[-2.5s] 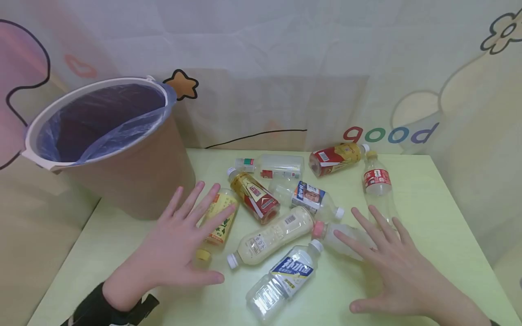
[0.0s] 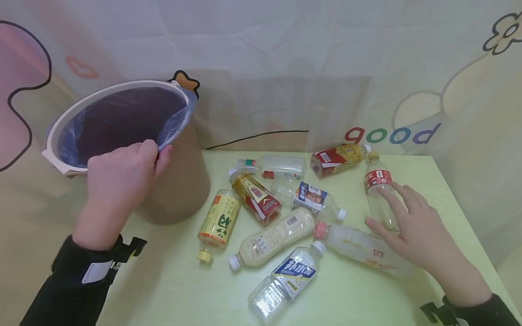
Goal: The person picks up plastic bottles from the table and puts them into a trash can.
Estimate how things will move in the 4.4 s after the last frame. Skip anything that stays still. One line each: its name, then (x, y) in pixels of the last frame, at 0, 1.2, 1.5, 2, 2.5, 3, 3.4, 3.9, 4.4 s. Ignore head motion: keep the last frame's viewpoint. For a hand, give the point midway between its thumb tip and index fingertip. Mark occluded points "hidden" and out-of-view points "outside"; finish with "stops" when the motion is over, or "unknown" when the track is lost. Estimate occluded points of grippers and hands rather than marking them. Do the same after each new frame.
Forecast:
beige trash can with blue liner: (139, 149) (200, 152) (204, 153) stops
clear cola bottle with red label: (380, 188) (381, 188) (383, 186) (394, 186) (405, 158) (367, 129) (308, 102) (269, 84) (244, 84)
left hand: (166, 159) (217, 177) (221, 177) (226, 178) (226, 177) (228, 177) (217, 168) (219, 161) (217, 172)
right hand: (369, 204) (378, 195) (379, 192) (392, 187) (406, 171) (371, 145) (322, 126) (289, 105) (270, 104)

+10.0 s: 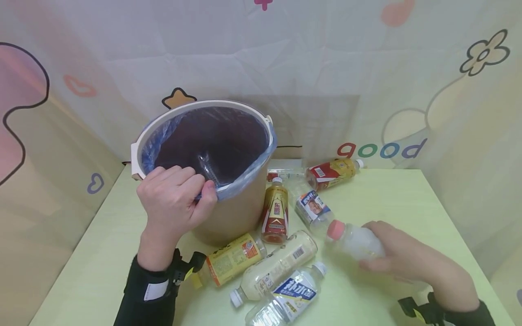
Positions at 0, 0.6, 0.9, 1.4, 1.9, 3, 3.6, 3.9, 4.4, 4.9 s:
frosted bottle with pink cap: (371, 248) (358, 221) (341, 203) (309, 145) (275, 108) (196, 144) (203, 154) hidden hidden hidden
right hand: (357, 243) (351, 217) (339, 199) (312, 145) (286, 115) (212, 146) (216, 151) (219, 149) (222, 144) (289, 129)

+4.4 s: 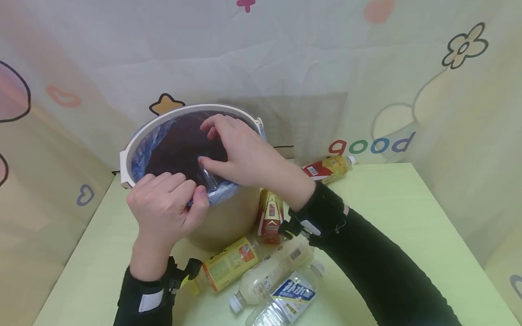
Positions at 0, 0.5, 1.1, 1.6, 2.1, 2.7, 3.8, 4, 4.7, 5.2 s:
clear bottle with blue portrait label: (305, 206) (305, 206) (305, 206) (305, 206) (305, 203) (305, 202) (309, 203) (309, 202) (317, 181) (315, 174)
right hand: (211, 147) (278, 129) (310, 178) (305, 190) (298, 194) (298, 196) (308, 193) (309, 192) (315, 172) (318, 167)

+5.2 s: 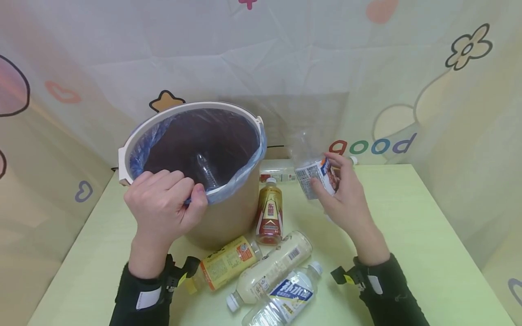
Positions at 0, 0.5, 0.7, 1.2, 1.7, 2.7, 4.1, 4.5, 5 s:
clear bottle with blue portrait label: (315, 175) (297, 139) (285, 115) (233, 96) (187, 117) (191, 152) (212, 177) stops
right hand: (318, 167) (301, 135) (290, 112) (239, 99) (199, 121) (196, 156) (202, 160) (204, 152) (252, 131)

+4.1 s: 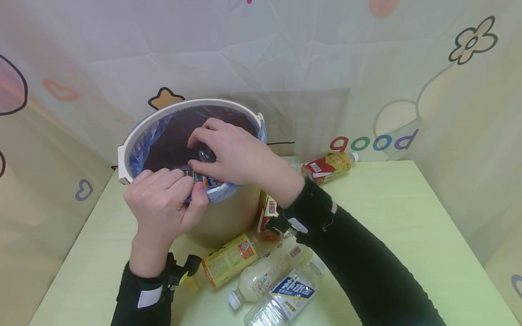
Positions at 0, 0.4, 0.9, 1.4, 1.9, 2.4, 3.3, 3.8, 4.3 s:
red and gold tea bottle: (329, 168) (329, 168) (329, 168) (329, 168) (328, 166) (332, 168) (336, 180) (336, 182) (330, 183)
right hand: (201, 158) (203, 150) (252, 129) (304, 160) (311, 168) (315, 172) (319, 175) stops

